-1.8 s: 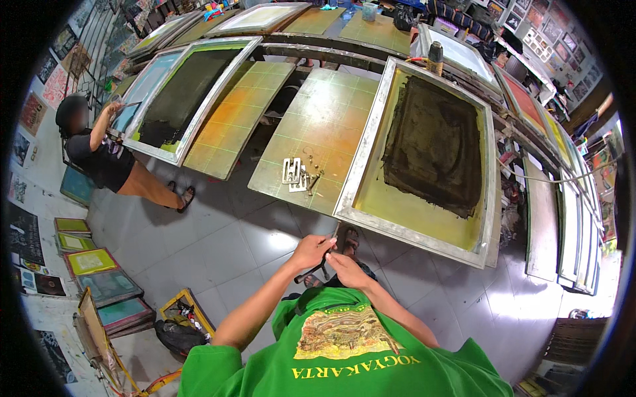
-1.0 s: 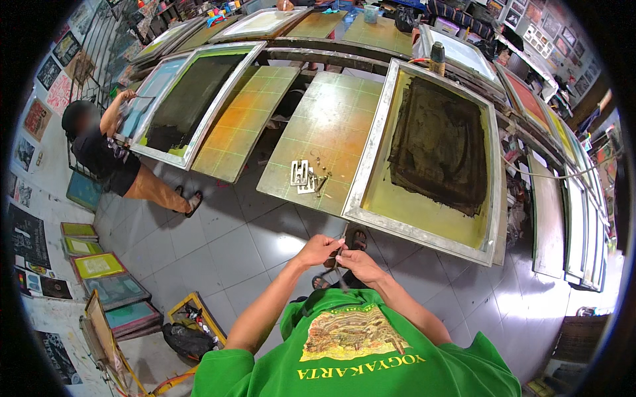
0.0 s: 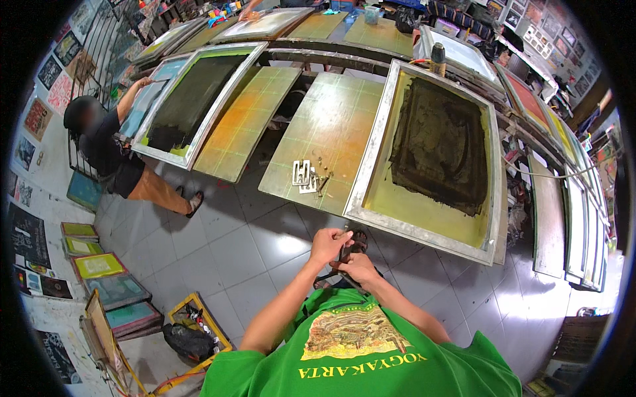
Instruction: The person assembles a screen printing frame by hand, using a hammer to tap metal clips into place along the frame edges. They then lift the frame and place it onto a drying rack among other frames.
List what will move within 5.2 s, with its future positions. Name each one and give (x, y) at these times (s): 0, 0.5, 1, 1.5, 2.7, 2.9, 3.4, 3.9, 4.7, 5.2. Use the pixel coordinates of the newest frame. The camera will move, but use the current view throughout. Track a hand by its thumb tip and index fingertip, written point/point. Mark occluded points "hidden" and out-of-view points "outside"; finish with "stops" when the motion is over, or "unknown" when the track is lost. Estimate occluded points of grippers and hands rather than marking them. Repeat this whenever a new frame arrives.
yellow mesh screen frame with black ink: (436, 155) (436, 155) (436, 155) (437, 153) (395, 125) (319, 98) (92, 205) (78, 112) (35, 167) (40, 168)
L-shaped metal socket wrench: (342, 270) (373, 267) (521, 253) (501, 215) hidden hidden hidden hidden hidden hidden
small metal bolt: (349, 230) (304, 185) (315, 178) hidden hidden hidden hidden hidden hidden hidden
left hand: (350, 233)/(347, 239) (309, 188)/(303, 185) (321, 176)/(312, 176) (364, 180)/(343, 175) (299, 221)/(299, 233) (187, 285)/(211, 286) (73, 355)/(80, 343) (122, 356)/(125, 355) (163, 312)/(168, 313) (121, 280)/(126, 282)
right hand: (332, 266)/(338, 267) (370, 271)/(370, 263) (512, 246)/(516, 240) (501, 217)/(503, 211) (503, 206)/(493, 203) (512, 206)/(496, 183) (317, 215)/(309, 197) (93, 149)/(112, 126) (45, 179)/(48, 173) (51, 164)/(54, 164)

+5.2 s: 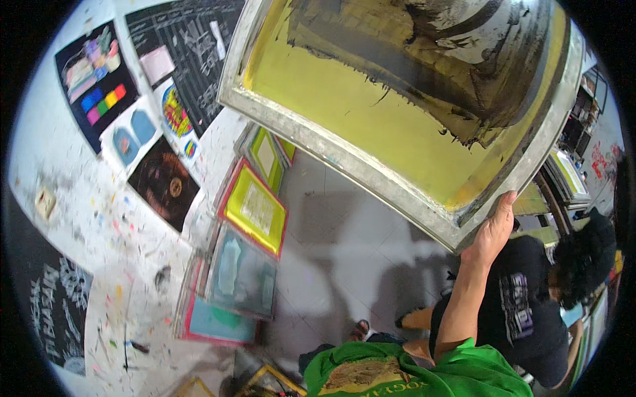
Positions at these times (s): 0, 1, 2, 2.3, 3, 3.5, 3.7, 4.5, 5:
yellow mesh screen frame with black ink: (417, 65) (488, 108) (565, 163) (566, 168) (568, 170) (568, 170) (568, 170) (568, 170) hidden
left hand: (286, 353)/(287, 358) (389, 87)/(398, 102) (538, 128)/(526, 131) (542, 135)/(532, 136) (493, 135)/(491, 135) (448, 199)/(446, 200) (438, 219)/(435, 219) (397, 312)/(396, 305) (399, 396)/(398, 385)
right hand: (514, 192)/(492, 179) (507, 158)/(498, 167) (578, 194)/(579, 206) (579, 201)/(581, 212) (553, 201)/(554, 204) (479, 182)/(481, 185) (465, 185)/(466, 191) (337, 363)/(329, 364) outside

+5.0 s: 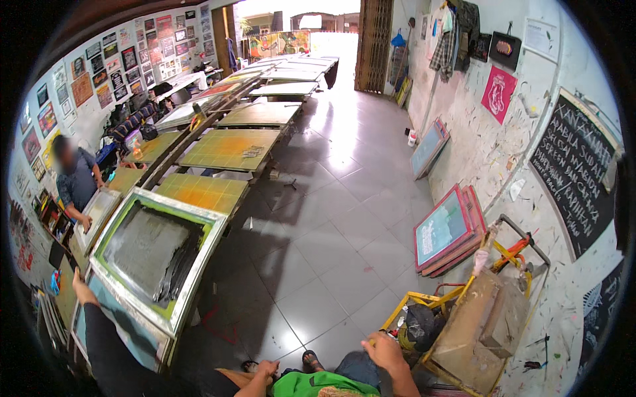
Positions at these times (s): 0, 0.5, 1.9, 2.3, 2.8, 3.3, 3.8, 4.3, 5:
three-way metal socket wrench: (290, 185) (290, 185) (290, 185) (290, 184) (316, 195) (346, 145) (343, 109) (318, 86) (303, 86)
left hand: (280, 359)/(279, 368) (309, 273)/(304, 281) (300, 177)/(295, 180) (290, 190)/(286, 188) (316, 196)/(315, 199) (349, 145)/(346, 151) (344, 105)/(344, 108) (315, 85)/(319, 88) (295, 86)/(298, 88)
right hand: (363, 344)/(370, 340) (397, 243)/(402, 244) (342, 169)/(352, 168) (338, 160)/(344, 158) (336, 159)/(342, 157) (357, 162)/(359, 165) (349, 111)/(342, 118) (350, 93)/(348, 97) (333, 76)/(334, 78)

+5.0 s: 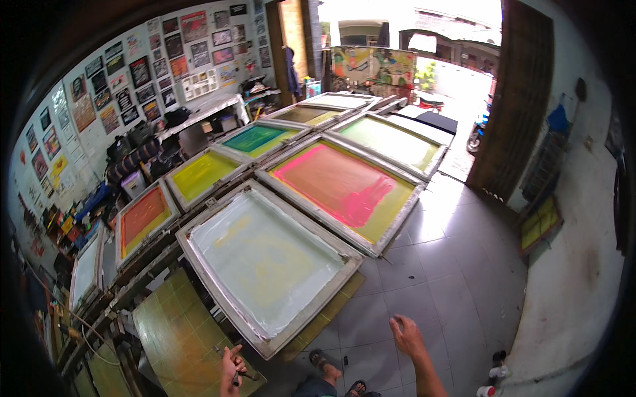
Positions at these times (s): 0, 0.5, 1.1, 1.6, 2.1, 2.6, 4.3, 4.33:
screen frame with white ink: (266, 263) (266, 257) (248, 278) (228, 264) (153, 396) hidden (242, 298) (240, 293)
three-way metal socket wrench: (237, 369) hidden hidden (219, 333) hidden hidden outside (233, 393)
left hand: (224, 345)/(240, 347) (224, 325)/(229, 331) (207, 324)/(207, 335) (202, 359)/(211, 377) unknown
right hand: (393, 323)/(398, 318) (340, 261)/(352, 245) (320, 240)/(332, 245) (334, 249)/(330, 257) (287, 369)/(272, 384) outside (315, 263)/(321, 272) (311, 263)/(317, 269)

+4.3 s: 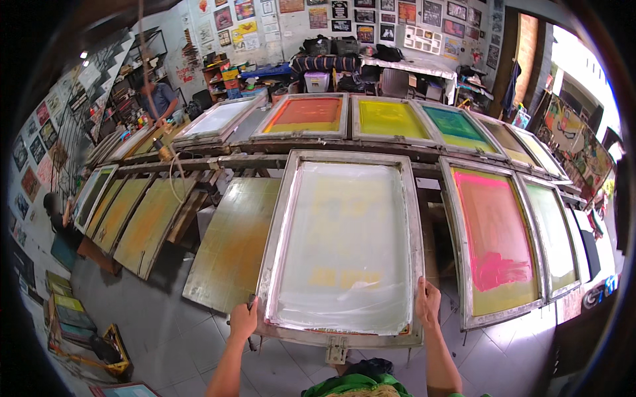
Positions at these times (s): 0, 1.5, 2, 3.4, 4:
screen frame with white ink: (345, 246) (325, 236) stops
three-way metal socket wrench: (249, 310) (315, 344) (363, 328) (359, 317) (355, 317)
left hand: (256, 300)/(251, 314) (304, 304)/(298, 282) (302, 305)/(299, 305) stops
right hand: (422, 279)/(419, 287) (310, 331)/(317, 321) (351, 327)/(356, 335) (342, 317)/(350, 334) (343, 318)/(351, 313)

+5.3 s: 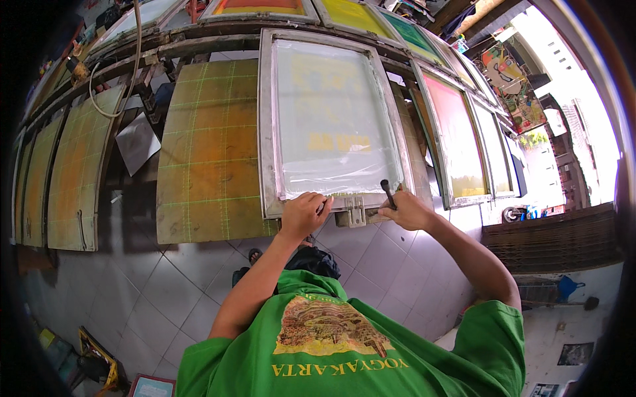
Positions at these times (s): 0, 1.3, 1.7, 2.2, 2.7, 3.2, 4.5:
three-way metal socket wrench: (392, 202) (385, 201) (380, 212) (382, 205) (388, 204) (372, 219) (358, 208)
left hand: (330, 200)/(322, 203) (332, 201)/(326, 204) (333, 200)/(325, 204) (333, 201)/(325, 205) (333, 203)/(326, 205) (348, 216)/(351, 206) (338, 213)/(338, 201)
right hand: (378, 212)/(387, 212) (376, 215)/(375, 214) (373, 214)/(379, 217) (363, 205)/(358, 217) (372, 208)/(368, 199) (357, 209)/(368, 205) (352, 212)/(358, 207)

